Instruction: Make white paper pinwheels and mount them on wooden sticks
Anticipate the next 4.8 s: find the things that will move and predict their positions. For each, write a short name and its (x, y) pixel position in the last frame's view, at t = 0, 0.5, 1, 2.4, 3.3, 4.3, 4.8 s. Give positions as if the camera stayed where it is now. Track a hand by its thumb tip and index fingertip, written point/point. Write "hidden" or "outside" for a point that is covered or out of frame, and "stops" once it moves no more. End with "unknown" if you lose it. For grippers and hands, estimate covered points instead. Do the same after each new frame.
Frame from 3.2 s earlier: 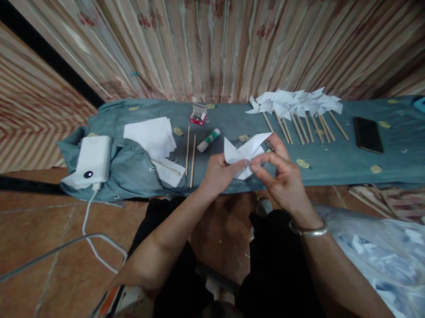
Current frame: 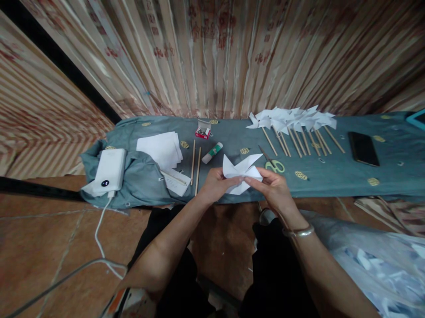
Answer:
left hand: (248, 178)/(242, 176) (246, 178)/(240, 179) (245, 174)/(241, 176) (242, 174)/(239, 176) (240, 172)/(238, 172) (241, 177)/(238, 172) (243, 177)/(236, 173)

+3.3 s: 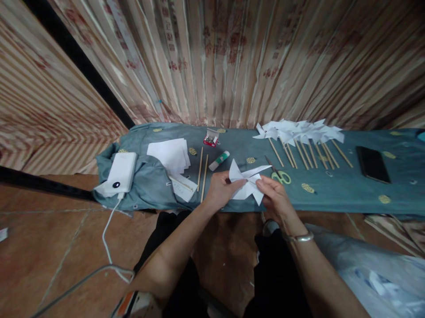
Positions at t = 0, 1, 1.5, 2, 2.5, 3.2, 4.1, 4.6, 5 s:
white paper pinwheel: (248, 182) (248, 184) (248, 183) (247, 184) (247, 183) (247, 185) (248, 184) (256, 184) (259, 184)
left hand: (248, 181)/(246, 182) (249, 186)/(246, 181) (251, 187)/(244, 182) (252, 186)/(245, 182) (251, 187)/(244, 182) (251, 187)/(245, 182) (219, 164)/(222, 165) (208, 169)/(210, 163) (206, 169)/(209, 162)
right hand: (254, 181)/(248, 179) (248, 185)/(245, 181) (249, 186)/(246, 182) (248, 187)/(244, 183) (247, 187)/(243, 181) (249, 186)/(246, 184) (249, 185)/(246, 181) (258, 185)/(254, 182) (262, 187)/(258, 181)

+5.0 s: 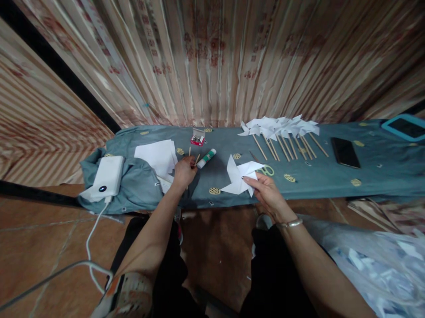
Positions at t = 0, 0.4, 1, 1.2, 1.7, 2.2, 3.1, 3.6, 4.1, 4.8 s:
white paper pinwheel: (241, 177) (249, 178) (247, 181) (240, 184) (231, 190) (229, 190) (231, 190) (225, 192) (226, 192) (232, 191)
wooden stick: (191, 172) (190, 171) (204, 180) (211, 185) (218, 187) (218, 187) (216, 184) (216, 186) (218, 189) (222, 195)
left hand: (194, 168)/(197, 161) (193, 167)/(195, 159) (212, 166)/(214, 162) (220, 171)/(222, 171) (227, 178)/(229, 180) (229, 182)/(229, 183) (228, 176)/(228, 180) (225, 178)/(228, 180) (227, 182)/(227, 188) (230, 189)/(232, 189)
right hand: (243, 178)/(240, 174) (250, 179)/(247, 176) (248, 183)/(246, 179) (242, 185)/(240, 181) (234, 191)/(231, 185) (231, 192)/(227, 186) (233, 190)/(231, 189) (225, 194)/(224, 193) (232, 193)/(226, 189) (240, 194)/(232, 185)

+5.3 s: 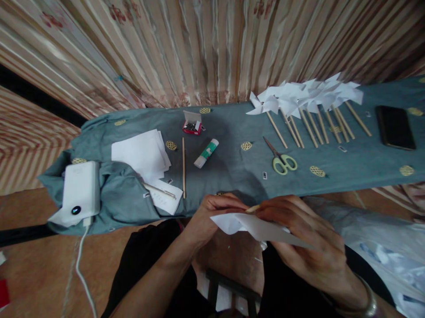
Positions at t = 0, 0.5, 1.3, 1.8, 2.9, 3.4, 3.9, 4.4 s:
white paper pinwheel: (254, 226) (255, 226) (255, 228) (255, 229) (255, 230) (254, 220) (253, 201) (252, 194)
left hand: (248, 212)/(248, 211) (249, 214)/(249, 211) (251, 214)/(248, 212) (251, 215)/(248, 212) (253, 216)/(249, 213) (255, 218)/(249, 216) (252, 211)/(247, 207) (249, 203)/(247, 201)
right hand: (268, 229)/(260, 221) (271, 230)/(261, 219) (271, 233)/(261, 222) (274, 231)/(262, 222) (273, 231)/(260, 223) (266, 218)/(260, 217) (258, 203)/(253, 200) (257, 197)/(251, 194)

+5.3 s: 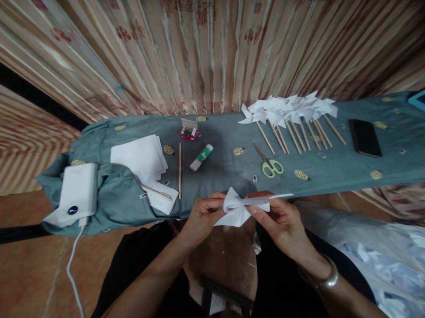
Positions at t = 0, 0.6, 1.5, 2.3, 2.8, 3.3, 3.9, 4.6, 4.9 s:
white paper pinwheel: (244, 207) (243, 212) (253, 224) (254, 223) (252, 223) (251, 224) (236, 208) (222, 208) (220, 207)
wooden stick: hidden hidden (227, 219) (229, 218) (227, 218) (228, 218) (219, 230) (210, 244) (210, 245)
left hand: (237, 208)/(238, 215) (238, 212)/(240, 216) (234, 217)/(238, 211) (234, 217)/(240, 212) (234, 217)/(239, 210) (234, 217)/(239, 210) (232, 217)/(232, 220) (224, 223)/(223, 219) (225, 221)/(224, 216)
right hand: (249, 208)/(244, 203) (252, 214)/(245, 209) (258, 221)/(248, 222) (258, 223)/(250, 223) (254, 222)/(252, 214) (254, 221)/(247, 213) (239, 209)/(232, 205) (225, 210)/(220, 197) (224, 210)/(222, 206)

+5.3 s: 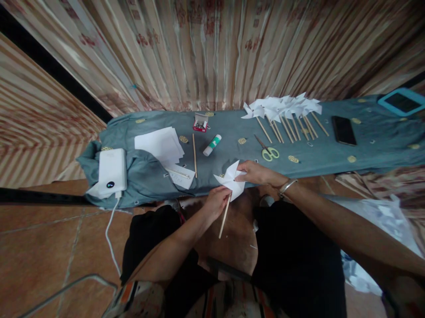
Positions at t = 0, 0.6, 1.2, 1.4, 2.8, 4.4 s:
white paper pinwheel: (231, 180) (235, 181) (235, 180) (235, 180) (235, 179) (237, 146)
wooden stick: (226, 208) (232, 209) (235, 208) (235, 207) (236, 210) (234, 175)
left hand: (236, 189)/(233, 188) (240, 190)/(234, 189) (239, 191)/(237, 188) (240, 190)/(237, 188) (240, 189)/(237, 188) (241, 156)/(235, 150)
right hand: (236, 181)/(233, 180) (240, 179)/(235, 180) (239, 179)/(240, 180) (239, 179)/(238, 180) (239, 180)/(239, 181) (230, 189)/(230, 193)

